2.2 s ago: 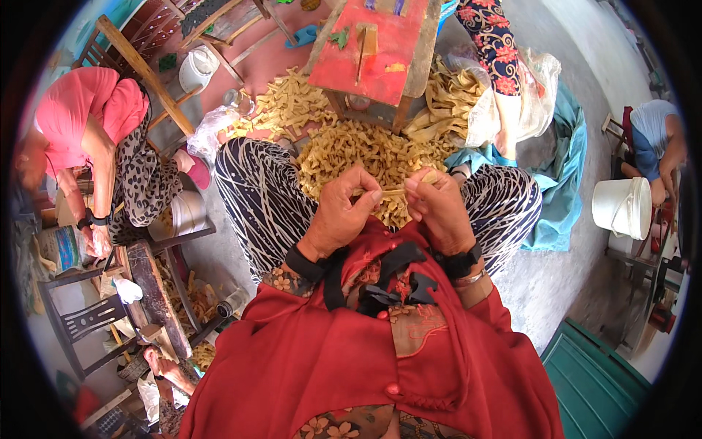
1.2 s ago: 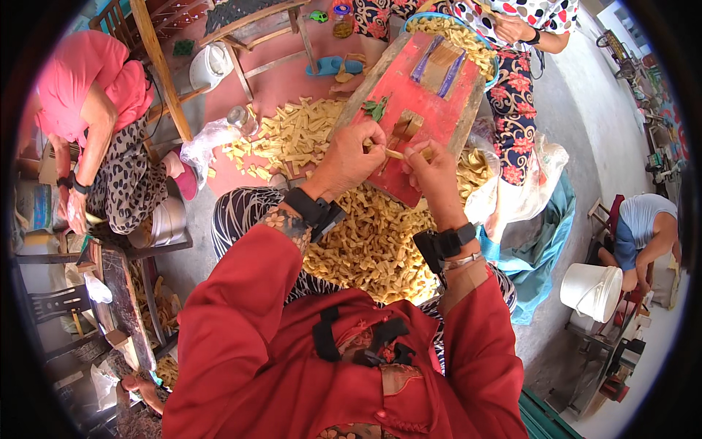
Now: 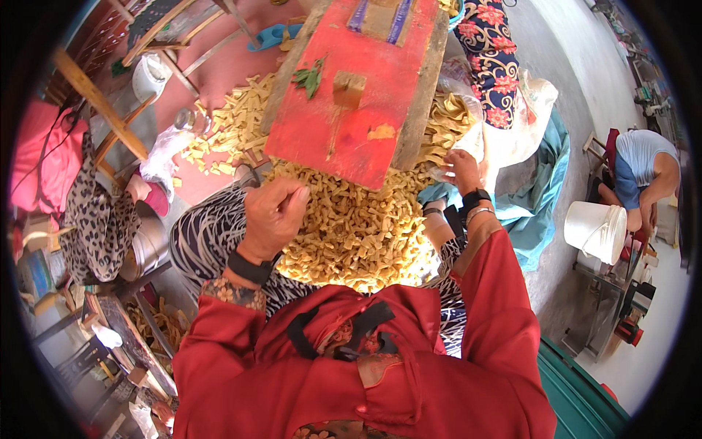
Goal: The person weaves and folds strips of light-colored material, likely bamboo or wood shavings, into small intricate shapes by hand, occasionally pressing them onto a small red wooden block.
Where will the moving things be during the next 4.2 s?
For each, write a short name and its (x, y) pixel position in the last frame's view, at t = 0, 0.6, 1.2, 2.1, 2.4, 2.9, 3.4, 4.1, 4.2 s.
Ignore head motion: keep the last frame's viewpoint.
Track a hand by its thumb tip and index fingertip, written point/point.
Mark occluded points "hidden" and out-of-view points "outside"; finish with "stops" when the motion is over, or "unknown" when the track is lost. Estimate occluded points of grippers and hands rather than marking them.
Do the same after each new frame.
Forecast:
long pale yellow strip: hidden hidden hidden (440, 220) (409, 228) (321, 303) (292, 276) (325, 326) (331, 322)
left hand: (304, 191)/(301, 195) (328, 229)/(324, 229) (338, 224)/(336, 220) (425, 223)/(433, 231) (367, 223)/(379, 230) (226, 315)/(242, 295) (262, 250)/(268, 257) (318, 319)/(317, 312) (322, 314)/(323, 307)
right hand: (447, 152)/(445, 153) (421, 173)/(427, 163) (414, 172)/(411, 175) (391, 279)/(397, 285) (335, 328)/(331, 323) (265, 411)/(250, 404) (299, 314)/(297, 326) (324, 302)/(337, 306) (330, 305)/(341, 308)

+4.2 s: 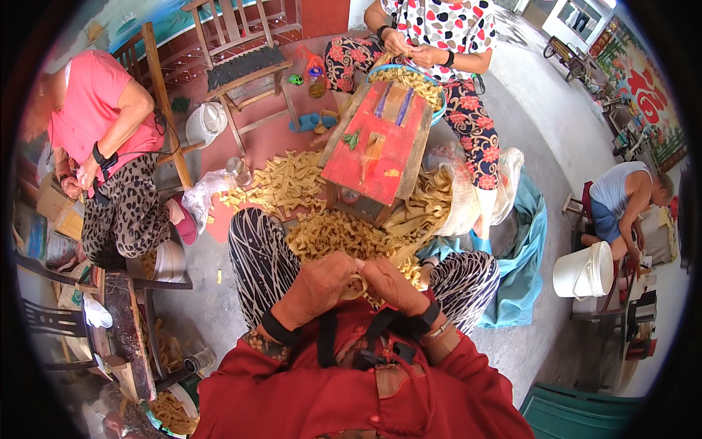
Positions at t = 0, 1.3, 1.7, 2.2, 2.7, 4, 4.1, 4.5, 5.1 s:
long pale yellow strip: (356, 285) (373, 270) (401, 272) (376, 272) (368, 225) (398, 244) (409, 236) (411, 256) (413, 260)
left hand: (351, 275)/(353, 266) (365, 256)/(386, 262) (356, 245)/(380, 264) (371, 254)/(374, 264) (344, 202)/(346, 209) (371, 261)/(375, 269) (360, 272)/(364, 278) (358, 288)/(359, 281) (383, 293)/(394, 264)
right hand: (359, 264)/(364, 281) (394, 254)/(383, 247) (449, 246)/(429, 264) (384, 275)/(383, 274) (390, 235)/(396, 247) (367, 275)/(364, 279) (373, 259)/(373, 263) (361, 276)/(361, 289) (383, 278)/(377, 278)

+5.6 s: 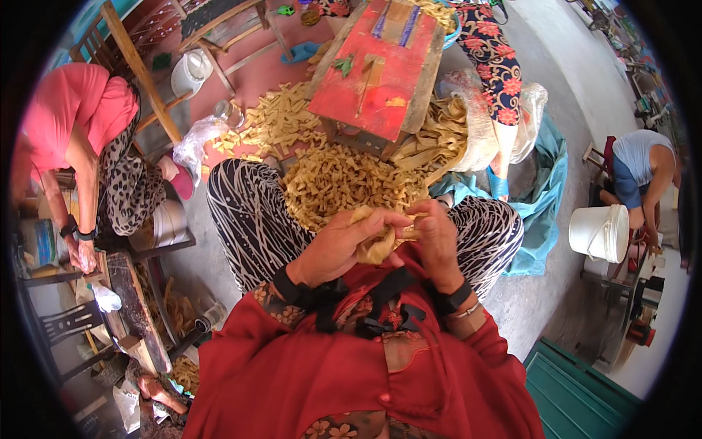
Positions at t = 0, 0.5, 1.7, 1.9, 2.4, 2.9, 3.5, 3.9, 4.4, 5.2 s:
long pale yellow strip: (378, 246) (395, 216) (379, 151) (390, 181) (400, 180) (423, 206) (379, 244) (376, 241) (370, 241) (405, 230)
left hand: (381, 213)/(409, 224) (364, 200)/(376, 205) (345, 146)/(333, 148) (344, 187)/(334, 191) (376, 199)/(382, 213) (344, 243)/(347, 237) (373, 251)/(390, 220) (385, 236)/(392, 206) (371, 211)/(403, 227) (342, 187)/(377, 206)
right hand: (431, 216)/(418, 218) (416, 226)/(415, 228) (376, 169)/(385, 179) (342, 215)/(354, 217) (343, 263)/(346, 266) (349, 229)/(357, 245) (395, 235)/(385, 239) (393, 218)/(377, 214) (420, 217)/(402, 208) (441, 231)/(434, 228)

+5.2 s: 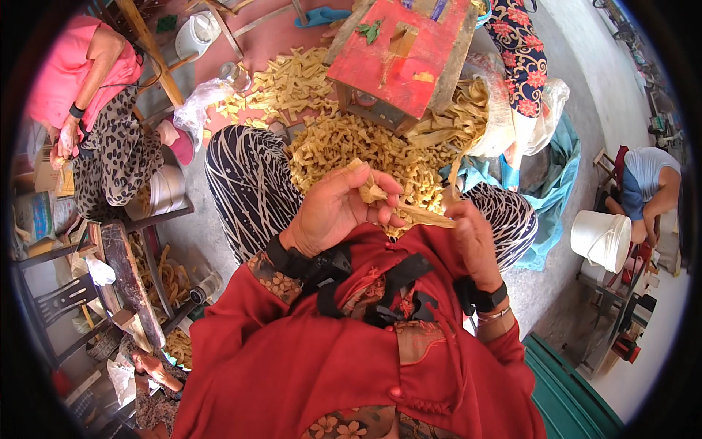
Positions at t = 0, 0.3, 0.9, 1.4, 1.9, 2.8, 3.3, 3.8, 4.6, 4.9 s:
long pale yellow strip: (422, 216) (405, 211) (386, 173) (407, 54) (401, 176) (452, 190) (444, 195) (396, 235) stops
left hand: (359, 164)/(396, 188) (386, 178)/(403, 195) (355, 146)/(357, 147) (381, 44)/(381, 51) (361, 172)/(358, 189) (363, 231)/(362, 223) (367, 220)/(362, 213) (393, 250)/(412, 214) (396, 205)/(415, 197) (395, 200)/(422, 221)
right hand: (459, 220)/(450, 215) (411, 229)/(406, 221) (407, 190)/(414, 204) (426, 68)/(438, 79) (354, 199)/(354, 192) (368, 198)/(365, 213) (378, 231)/(378, 224) (414, 227)/(388, 216) (419, 202)/(402, 183) (456, 199)/(425, 184)

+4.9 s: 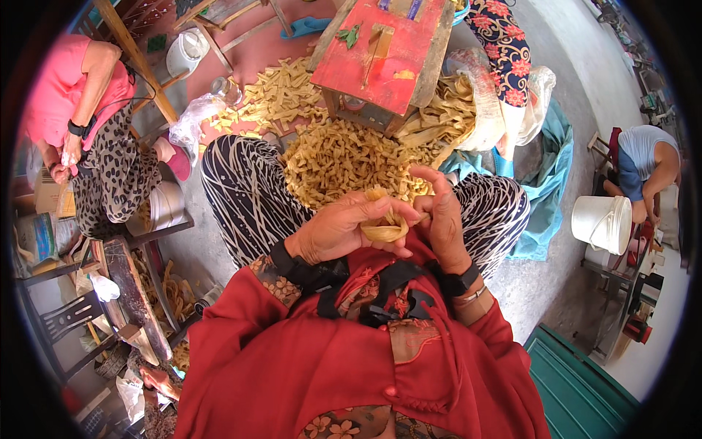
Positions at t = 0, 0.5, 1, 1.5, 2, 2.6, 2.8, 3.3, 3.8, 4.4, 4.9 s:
long pale yellow strip: (386, 230) (401, 200) (369, 175) (377, 64) (400, 168) (416, 172) (430, 176) (438, 193) (386, 226) (404, 199) (375, 184)
left hand: (382, 193)/(412, 213) (373, 177)/(389, 188) (333, 145)/(337, 147) (352, 55)/(348, 59) (356, 173)/(348, 183) (392, 191)/(392, 209) (366, 224)/(365, 236) (365, 231)/(365, 221) (390, 212)/(402, 180) (346, 161)/(384, 172) (355, 165)/(354, 171)
right hand: (444, 188)/(414, 177) (417, 208)/(416, 210) (397, 189)/(404, 202) (401, 71)/(416, 85) (346, 203)/(357, 206) (379, 224)/(370, 230) (374, 197)/(377, 208) (384, 225)/(378, 225) (396, 206)/(392, 206) (452, 194)/(445, 203) (393, 201)/(394, 214)

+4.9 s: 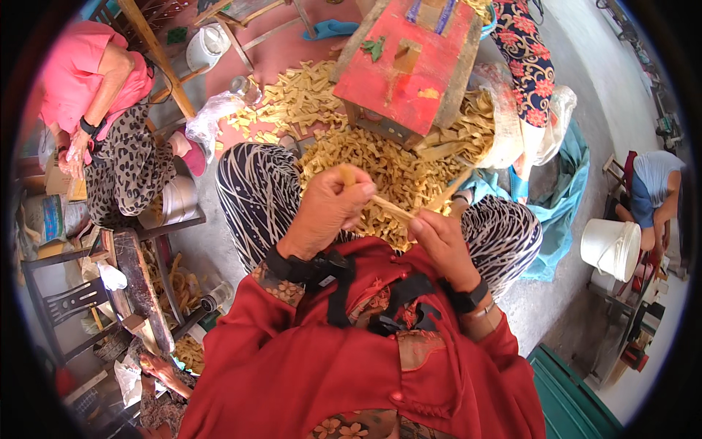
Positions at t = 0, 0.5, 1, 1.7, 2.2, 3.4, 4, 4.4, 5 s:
long pale yellow strip: (393, 209) (414, 85) (384, 181) (431, 202) (449, 218) (390, 275) (384, 243) (421, 241) (409, 228)
left hand: (374, 189)/(373, 194) (385, 71)/(383, 76) (370, 162)/(353, 173) (404, 219)/(403, 230) (359, 258)/(358, 254) (384, 228)/(410, 221) (382, 203)/(417, 224) (361, 193)/(401, 211) (380, 197)/(388, 206)
right hand: (408, 227)/(409, 238) (442, 100)/(452, 119) (403, 196)/(400, 194) (364, 291)/(365, 296) (380, 240)/(380, 248) (410, 226)/(410, 198) (437, 233)/(432, 236) (449, 249)/(457, 259) (426, 252)/(426, 244)

